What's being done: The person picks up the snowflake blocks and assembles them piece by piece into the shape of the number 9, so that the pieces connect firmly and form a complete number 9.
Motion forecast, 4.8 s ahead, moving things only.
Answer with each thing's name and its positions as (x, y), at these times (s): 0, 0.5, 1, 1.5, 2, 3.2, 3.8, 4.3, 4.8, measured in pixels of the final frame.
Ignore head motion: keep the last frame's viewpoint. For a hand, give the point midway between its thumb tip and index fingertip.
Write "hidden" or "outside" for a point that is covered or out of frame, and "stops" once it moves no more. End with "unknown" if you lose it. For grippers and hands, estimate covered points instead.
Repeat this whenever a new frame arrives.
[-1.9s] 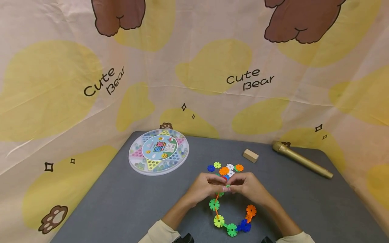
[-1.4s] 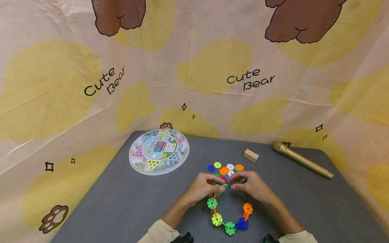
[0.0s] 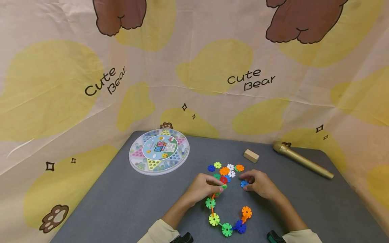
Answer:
light blue snowflake block: (244, 184) (239, 183) (232, 185) (231, 186) (230, 188) (227, 190) (225, 189) stops
right hand: (239, 184) (236, 183) (231, 184) (229, 185) (228, 187) (225, 187) (233, 179) (238, 168) (237, 167)

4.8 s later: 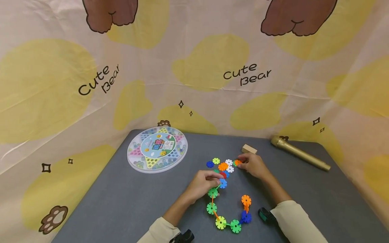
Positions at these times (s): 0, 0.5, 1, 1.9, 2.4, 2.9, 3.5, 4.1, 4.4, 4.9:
orange snowflake block: (238, 163) (239, 164) (235, 173) (229, 178) (227, 177) (227, 178) (225, 180) stops
right hand: (235, 162) (238, 165) (233, 173) (227, 179) (226, 179) (225, 181) (225, 183) (230, 176) (236, 167) (235, 162)

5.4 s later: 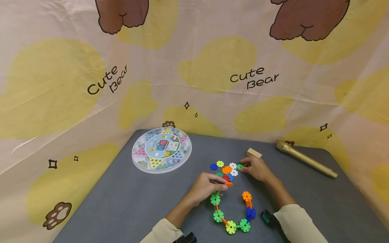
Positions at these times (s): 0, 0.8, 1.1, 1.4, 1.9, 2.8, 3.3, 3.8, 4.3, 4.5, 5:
orange snowflake block: (229, 184) (229, 184) (229, 185) (229, 184) (228, 184) (226, 184) (226, 183) (223, 190) stops
green snowflake block: (240, 167) (244, 172) (239, 179) (237, 179) (236, 182) (232, 184) (232, 183) (229, 187) stops
right hand: (238, 167) (240, 172) (237, 178) (236, 179) (233, 181) (229, 183) (231, 180) (229, 185) (231, 182) (233, 178) (234, 167)

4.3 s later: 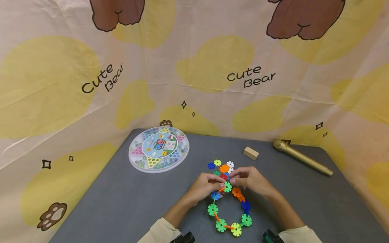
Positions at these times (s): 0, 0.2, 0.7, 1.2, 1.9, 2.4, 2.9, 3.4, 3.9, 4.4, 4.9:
multicolored snowflake block chain: (230, 209) (230, 209) (230, 209) (230, 209) (229, 209) (229, 209) (229, 208) (228, 207) (228, 201) stops
orange snowflake block: (221, 190) (221, 190) (220, 190) (220, 190) (220, 190) (220, 190) (219, 190) (218, 188) (216, 184) stops
green snowflake block: (227, 187) (227, 186) (227, 186) (226, 187) (226, 186) (226, 186) (225, 187) (224, 184) (221, 179) stops
white snowflake block: (230, 164) (230, 164) (230, 164) (230, 164) (230, 165) (232, 165) (233, 171) (232, 175) (230, 178) stops
left hand: (224, 185) (224, 185) (224, 184) (223, 184) (223, 184) (223, 184) (223, 184) (221, 182) (218, 177) stops
right hand: (228, 180) (230, 177) (231, 166) (230, 163) (228, 165) (230, 165) (231, 171) (230, 176) (227, 179) stops

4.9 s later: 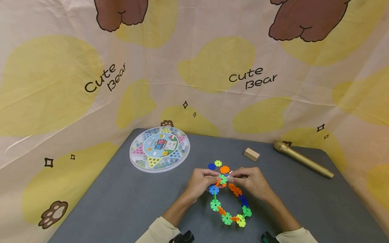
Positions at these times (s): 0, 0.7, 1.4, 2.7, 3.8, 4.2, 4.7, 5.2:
multicolored snowflake block chain: (230, 200) (231, 199) (231, 196) (229, 199) (226, 195) (218, 194) (215, 195) (215, 198)
light blue snowflake block: (213, 190) (214, 190) (213, 189) (212, 192) (210, 179) (206, 175) (205, 174) (207, 177)
orange snowflake block: (218, 184) (217, 183) (216, 181) (216, 185) (213, 176) (212, 173) hidden hidden
right hand: (226, 180) (227, 179) (230, 181) (228, 181) (228, 179) (224, 183) (230, 175) (231, 172)

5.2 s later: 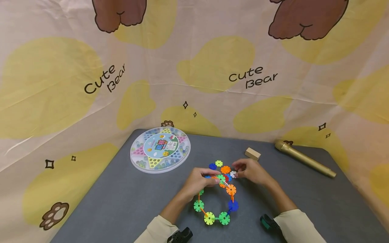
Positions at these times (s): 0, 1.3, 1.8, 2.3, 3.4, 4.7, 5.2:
light blue snowflake block: (207, 178) (208, 178) (208, 177) (209, 177) hidden (206, 190) (206, 190)
white snowflake block: (233, 174) (233, 177) (231, 178) (229, 179) (229, 178) (223, 178) (223, 177)
right hand: (232, 172) (230, 178) (228, 179) (226, 180) (227, 180) (229, 177) (223, 176)

